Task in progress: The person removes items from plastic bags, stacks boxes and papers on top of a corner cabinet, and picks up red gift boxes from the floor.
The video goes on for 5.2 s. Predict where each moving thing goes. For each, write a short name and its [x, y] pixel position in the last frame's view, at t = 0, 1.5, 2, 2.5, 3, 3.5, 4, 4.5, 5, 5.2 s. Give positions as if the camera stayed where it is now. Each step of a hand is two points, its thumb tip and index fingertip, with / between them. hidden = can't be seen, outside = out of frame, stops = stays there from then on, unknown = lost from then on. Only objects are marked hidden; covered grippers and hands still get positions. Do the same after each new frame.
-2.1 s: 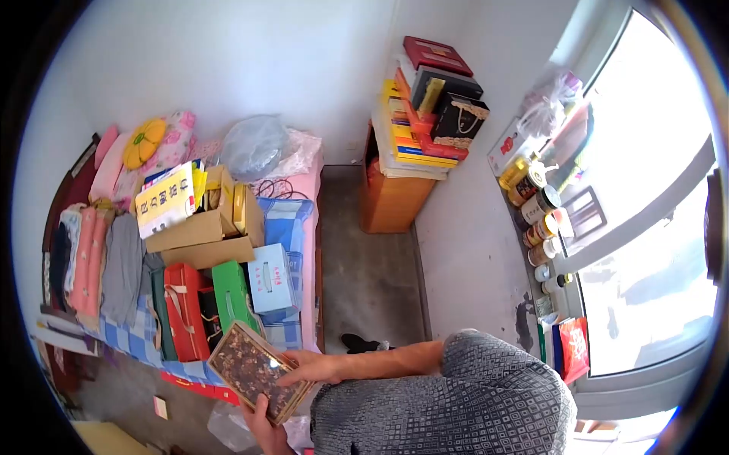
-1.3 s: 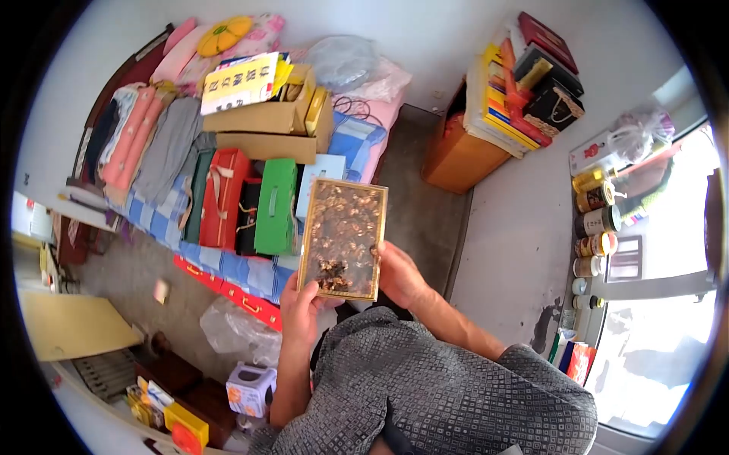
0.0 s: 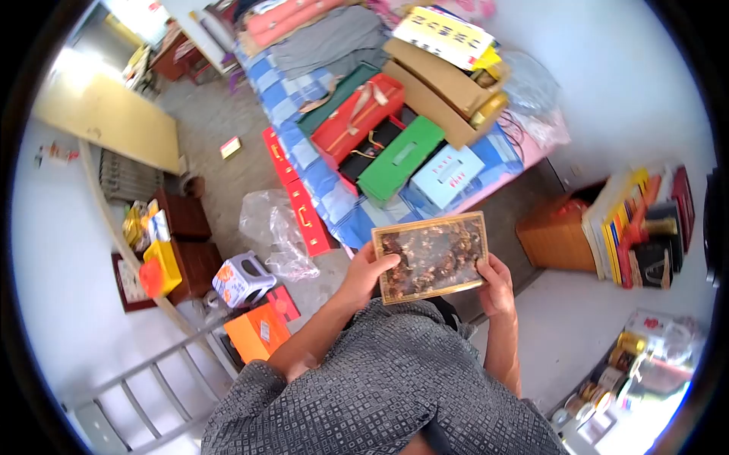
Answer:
gold box with clear lid and dried contents: [431, 257] [394, 279] [365, 304] [307, 331] [269, 299] [245, 271] [211, 234] [182, 207] [176, 158] [173, 142]
left hand: [398, 258]/[396, 242] [364, 309]/[361, 302] [330, 329]/[330, 320] [278, 350]/[286, 344] [244, 321]/[254, 318] [221, 292]/[231, 292] [190, 250]/[199, 252] [164, 218]/[174, 222] [159, 170]/[166, 173] [157, 156]/[164, 158]
right hand: [481, 260]/[473, 254] [424, 258]/[418, 260] [398, 289]/[394, 287] [332, 322]/[333, 320] [290, 281]/[294, 281] [264, 248]/[269, 255] [227, 218]/[233, 226] [191, 196]/[197, 202] [186, 146]/[192, 151] [182, 126]/[187, 131]

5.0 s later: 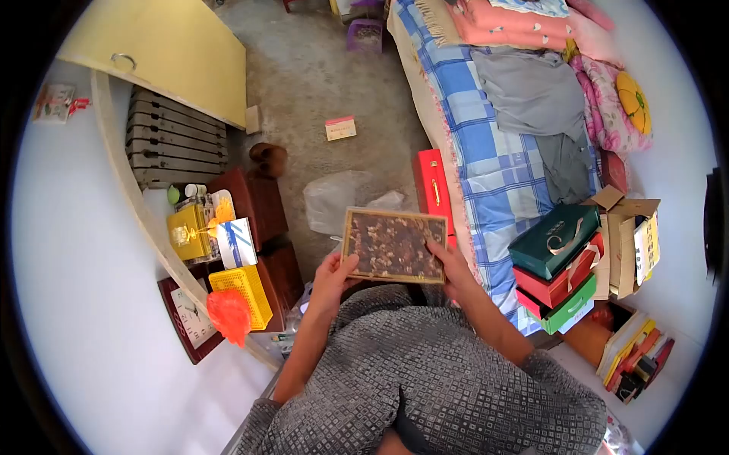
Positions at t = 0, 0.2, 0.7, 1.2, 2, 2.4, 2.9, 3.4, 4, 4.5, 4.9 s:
gold box with clear lid and dried contents: [394, 246] [390, 210] [383, 197] [358, 196] [383, 203] [379, 206] [389, 207] [392, 217] [327, 180] [347, 149] [352, 157]
clear plastic bag with red print: [394, 297] [394, 297] [394, 297] [394, 297] [394, 297] [394, 297] [394, 297] [325, 230] [308, 156] [309, 107] [303, 100]
left hand: [352, 257]/[355, 254] [347, 225]/[350, 222] [340, 203]/[342, 204] [319, 203]/[324, 205] [353, 210]/[352, 204] [350, 200]/[353, 194] [310, 215]/[309, 214] [301, 202]/[302, 200] [297, 108]/[292, 108] [306, 101]/[304, 96] [324, 103]/[323, 99]
right hand: [430, 243]/[422, 241] [428, 200]/[420, 199] [417, 193]/[414, 197] [391, 190]/[391, 195] [409, 188]/[408, 192] [386, 203]/[390, 198] [394, 204]/[400, 202] [398, 214]/[404, 212] [343, 169]/[338, 172] [360, 132]/[347, 141] [361, 132]/[345, 149]

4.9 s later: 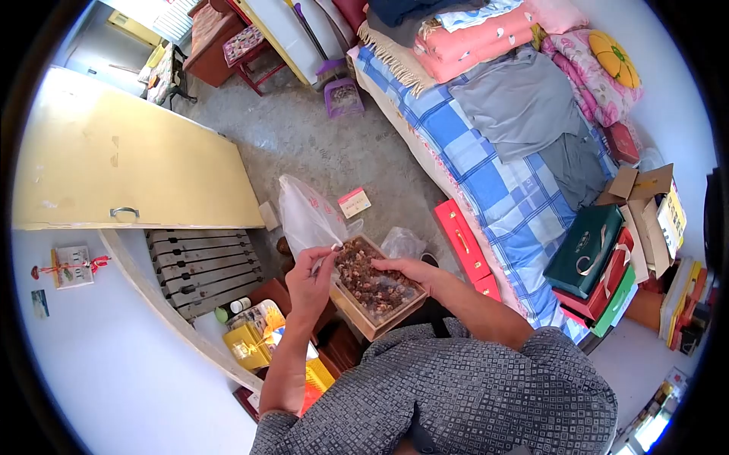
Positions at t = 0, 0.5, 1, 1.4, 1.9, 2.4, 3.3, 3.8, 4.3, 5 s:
gold box with clear lid and dried contents: [374, 284] [382, 277] [384, 271] [400, 246] [421, 259] [418, 322] [510, 280] [538, 315] [504, 293] [561, 292]
clear plastic bag with red print: [310, 216] [351, 236] [368, 243] [402, 248] [419, 262] [417, 316] [512, 279] [538, 314] [506, 289] [562, 290]
left hand: [331, 256]/[328, 251] [332, 277]/[327, 273] [343, 308]/[336, 302] [386, 333]/[381, 324] [400, 331]/[405, 322] [390, 344]/[395, 338] [445, 294]/[452, 288] [489, 301]/[491, 298] [456, 305]/[465, 296] [523, 279]/[526, 274]
right hand: [374, 261]/[365, 274] [392, 257]/[379, 269] [400, 249]/[382, 255] [413, 246]/[397, 241] [432, 257]/[428, 252] [455, 305]/[467, 298] [529, 308]/[529, 301] [537, 326]/[535, 320] [491, 320]/[492, 313] [547, 310]/[557, 302]

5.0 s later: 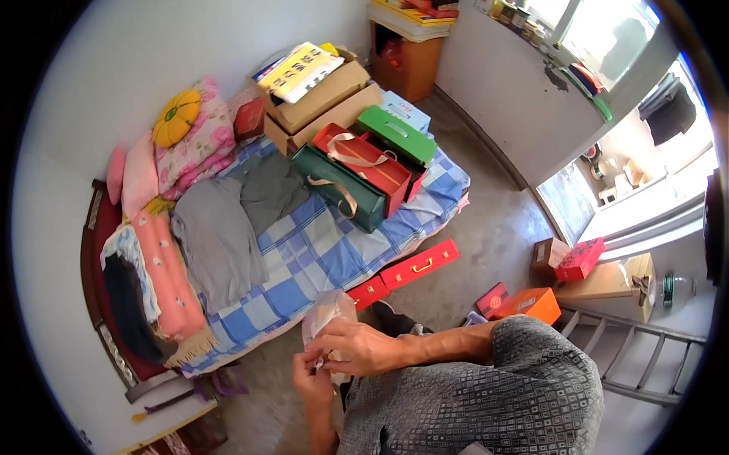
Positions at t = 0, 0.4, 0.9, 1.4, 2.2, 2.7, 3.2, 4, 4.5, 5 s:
gold box with clear lid and dried contents: [330, 318] [340, 315] [339, 335] [326, 335] [296, 301] [291, 347] [301, 343] [306, 348] [329, 360] [312, 345]
clear plastic bag with red print: [329, 315] [339, 311] [338, 331] [327, 330] [297, 297] [290, 344] [300, 340] [307, 344] [327, 360] [311, 345]
left hand: [320, 356]/[316, 354] [328, 342]/[325, 341] [331, 359]/[335, 350] [315, 334]/[312, 332] [261, 304]/[240, 317] [284, 321]/[257, 329] [304, 335]/[300, 317] [286, 335]/[286, 336] [328, 349]/[331, 342] [314, 319]/[312, 315]
right hand: [328, 368]/[321, 357] [341, 344]/[337, 336] [338, 336]/[338, 331] [323, 335]/[322, 333] [340, 276]/[339, 273] [307, 329]/[301, 320] [295, 335]/[296, 329] [324, 357]/[312, 352] [317, 331]/[317, 329] [302, 317]/[304, 310]

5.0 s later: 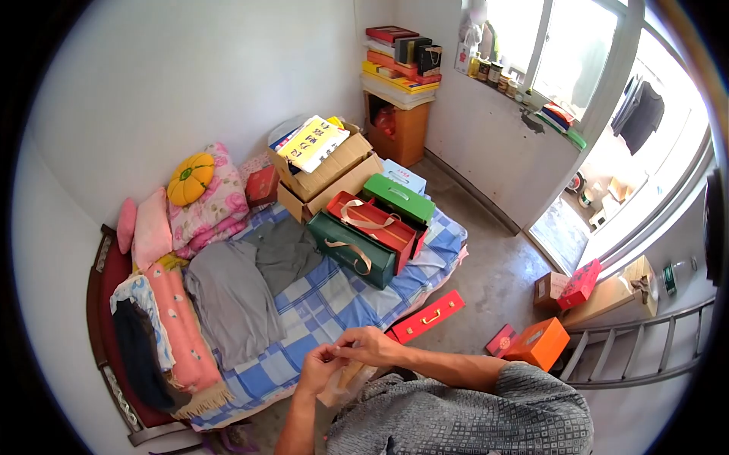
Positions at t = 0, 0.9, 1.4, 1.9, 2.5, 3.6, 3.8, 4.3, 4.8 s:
gold box with clear lid and dried contents: [346, 379] [328, 319] [328, 313] [332, 315] [329, 318] [323, 328] [325, 327] [355, 299] [396, 249]
clear plastic bag with red print: [345, 379] [328, 319] [328, 313] [332, 314] [328, 316] [322, 328] [324, 328] [354, 298] [396, 249]
left hand: [346, 357]/[344, 354] [327, 311]/[327, 310] [329, 305]/[332, 302] [329, 302]/[329, 298] [329, 304]/[331, 303] [293, 406]/[291, 410] [322, 447]/[319, 450] [338, 440]/[318, 438] [344, 434]/[321, 434]
right hand: [338, 353]/[338, 348] [331, 302]/[331, 302] [338, 294]/[338, 293] [340, 302]/[341, 300] [341, 303]/[342, 300] [338, 320]/[329, 312] [338, 317]/[329, 310] [361, 297]/[351, 287] [416, 252]/[401, 248]

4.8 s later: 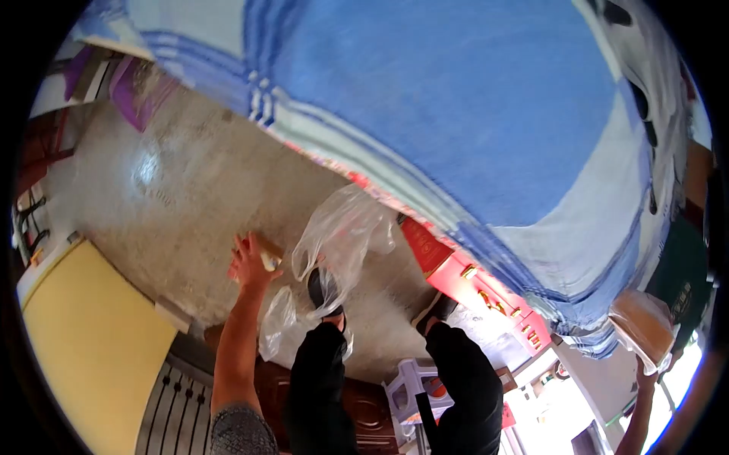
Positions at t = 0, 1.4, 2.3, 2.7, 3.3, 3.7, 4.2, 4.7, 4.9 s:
gold box with clear lid and dried contents: [644, 328] [590, 422] outside outside [549, 436] [582, 414] [625, 365] [690, 329] hidden
clear plastic bag with red print: [644, 328] [590, 422] outside outside [549, 437] [582, 414] [625, 365] [690, 329] hidden
small pale gold carton with pink stripe: [265, 253] outside [594, 444] [604, 432] [641, 377] [676, 360] hidden hidden hidden
left hand: [278, 272]/[250, 231] outside [608, 447]/[610, 432] [615, 434]/[616, 418] [652, 378]/[644, 367] [685, 358]/[681, 349] unknown
right hand: [637, 364]/[648, 351] [572, 443]/[579, 426] outside outside [558, 436]/[550, 438] [583, 416]/[576, 418] [624, 372]/[620, 372] [688, 338]/[686, 333] unknown

